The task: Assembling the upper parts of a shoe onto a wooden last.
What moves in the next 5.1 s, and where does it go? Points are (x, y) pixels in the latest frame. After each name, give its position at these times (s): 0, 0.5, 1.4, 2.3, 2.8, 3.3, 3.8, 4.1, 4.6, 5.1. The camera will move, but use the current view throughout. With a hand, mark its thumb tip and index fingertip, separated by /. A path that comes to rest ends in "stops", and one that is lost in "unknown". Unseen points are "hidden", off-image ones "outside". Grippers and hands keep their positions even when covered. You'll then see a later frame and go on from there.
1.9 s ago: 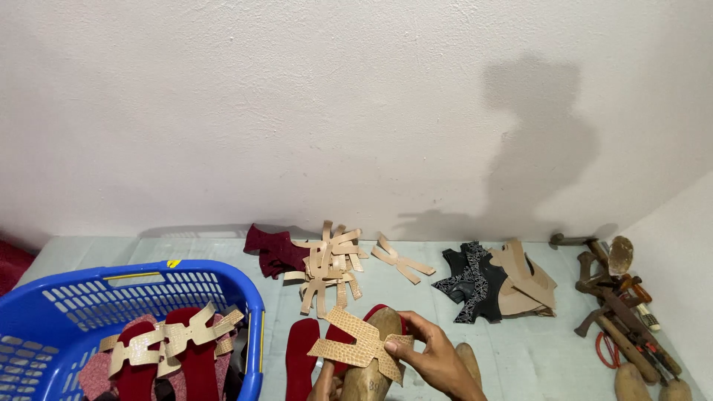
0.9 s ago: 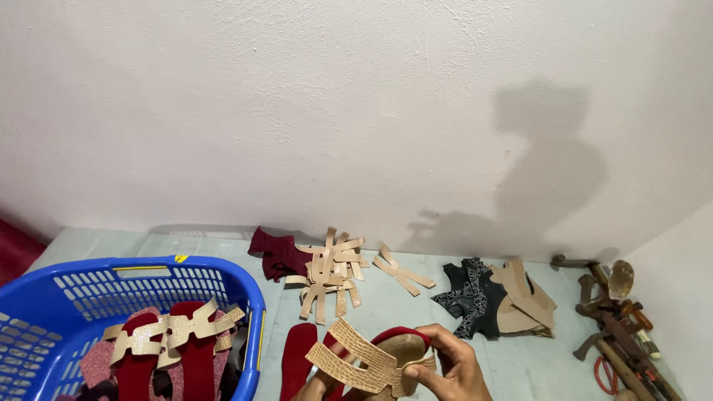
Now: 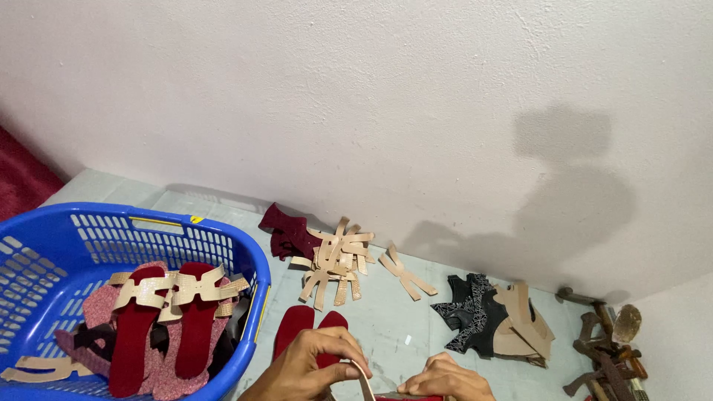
beige textured H-shaped sandal upper: (365, 385) (377, 390) (381, 386) (373, 387) (375, 394) (377, 400) outside (390, 386) (363, 339) (362, 340)
red insole: (407, 398) (403, 389) (396, 372) (394, 376) (385, 384) (384, 385) (383, 374) (372, 358) (322, 320) (334, 322)
wooden shoe last with cord: hidden hidden (396, 386) hidden hidden hidden hidden (373, 374) (376, 357) (381, 360)
left hand: (359, 375)/(366, 374) (379, 393)/(386, 386) (385, 379)/(382, 361) (373, 393)/(374, 382) outside/(375, 399) outside outside/(367, 397) (371, 393)/(368, 360) (341, 331)/(333, 323) (347, 326)/(340, 298)
right hand: (423, 390)/(417, 383) outside/(411, 398) (415, 381)/(408, 363) outside outside outside outside/(414, 357) (401, 383)/(419, 323) (372, 400)/(422, 303) outside/(411, 330)

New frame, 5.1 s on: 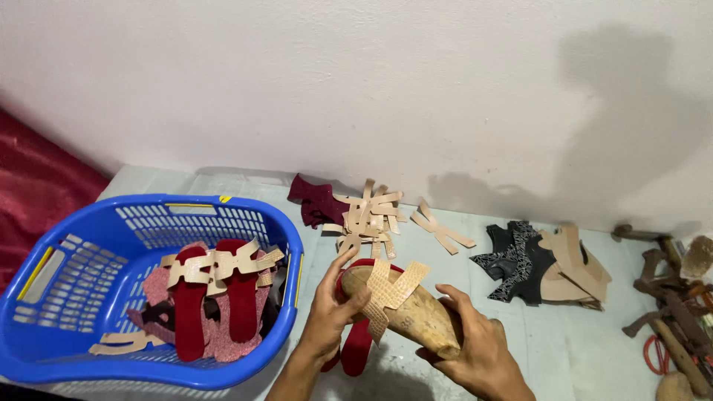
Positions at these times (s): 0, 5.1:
beige textured H-shaped sandal upper: (385, 294) (470, 328)
red insole: (356, 281) (489, 293)
wooden shoe last with cord: (407, 312) (482, 316)
left hand: (369, 282)/(361, 258) (436, 330)/(446, 319)

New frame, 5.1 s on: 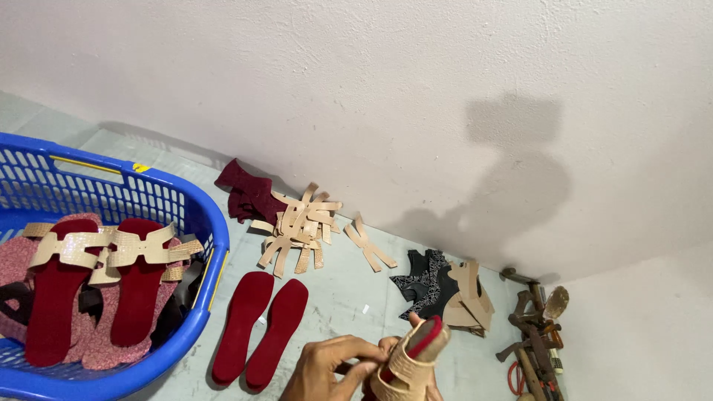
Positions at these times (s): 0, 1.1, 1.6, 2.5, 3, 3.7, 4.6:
beige textured H-shaped sandal upper: (401, 373) (305, 317) (283, 324) (286, 290) (314, 323) (302, 338) outside
red insole: (424, 340) (322, 359) (343, 374) (260, 282) (290, 317) (307, 372) outside
wooden shoe last with cord: (414, 362) (354, 347) (332, 336) (301, 334) (324, 355) outside outside
left hand: (367, 372)/(379, 360) (306, 300)/(322, 299) (285, 303)/(305, 302) (273, 288)/(299, 268) (310, 324)/(325, 295) (282, 308)/(319, 307) (419, 376)/(441, 399)

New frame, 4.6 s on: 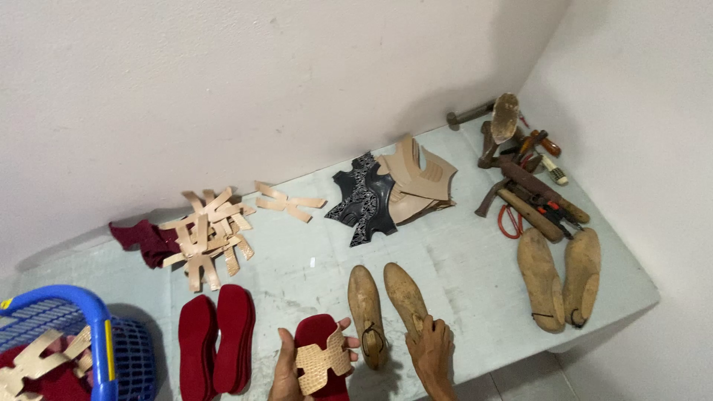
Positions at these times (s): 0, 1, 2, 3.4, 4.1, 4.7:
beige textured H-shaped sandal upper: (323, 361) outside outside outside outside outside
red insole: (324, 368) outside outside outside outside outside
wooden shoe last with cord: (410, 306) (338, 324) stops
left hand: (279, 327)/(342, 323) outside/(330, 395) outside outside outside outside
right hand: (407, 339)/(424, 326) outside outside outside/(32, 391) outside outside

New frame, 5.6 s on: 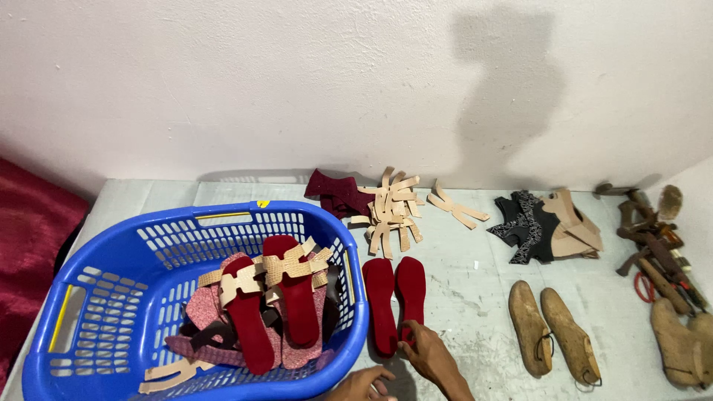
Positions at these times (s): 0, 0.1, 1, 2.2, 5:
red insole: (380, 305) (380, 305) (391, 311) (380, 334) hidden
left hand: (388, 397)/(390, 379) (392, 389)/(387, 368) (386, 348)/(373, 343) (373, 363)/(368, 350) unknown
right hand: (399, 345)/(405, 327) (401, 340)/(404, 324) (401, 338)/(402, 325) (399, 371)/(388, 363) unknown

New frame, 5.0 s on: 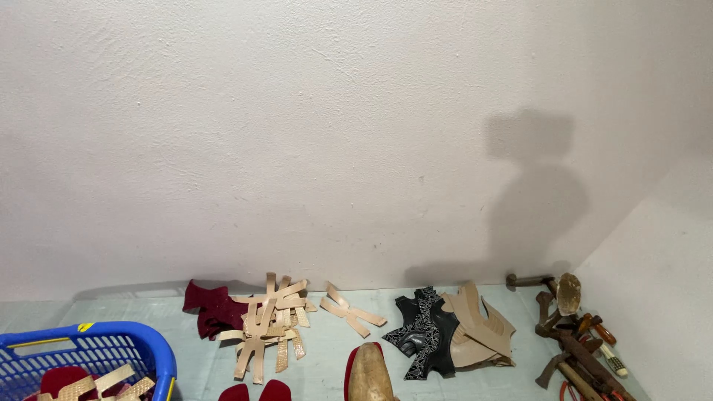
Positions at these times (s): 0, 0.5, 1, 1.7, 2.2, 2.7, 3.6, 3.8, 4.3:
red insole: hidden hidden (326, 373) (303, 348) (296, 344) (336, 331) (297, 304) (285, 307) (275, 316)
wooden shoe last with cord: hidden hidden (351, 397) (341, 387) (334, 383) (334, 383) (314, 371) (303, 370) (301, 369)

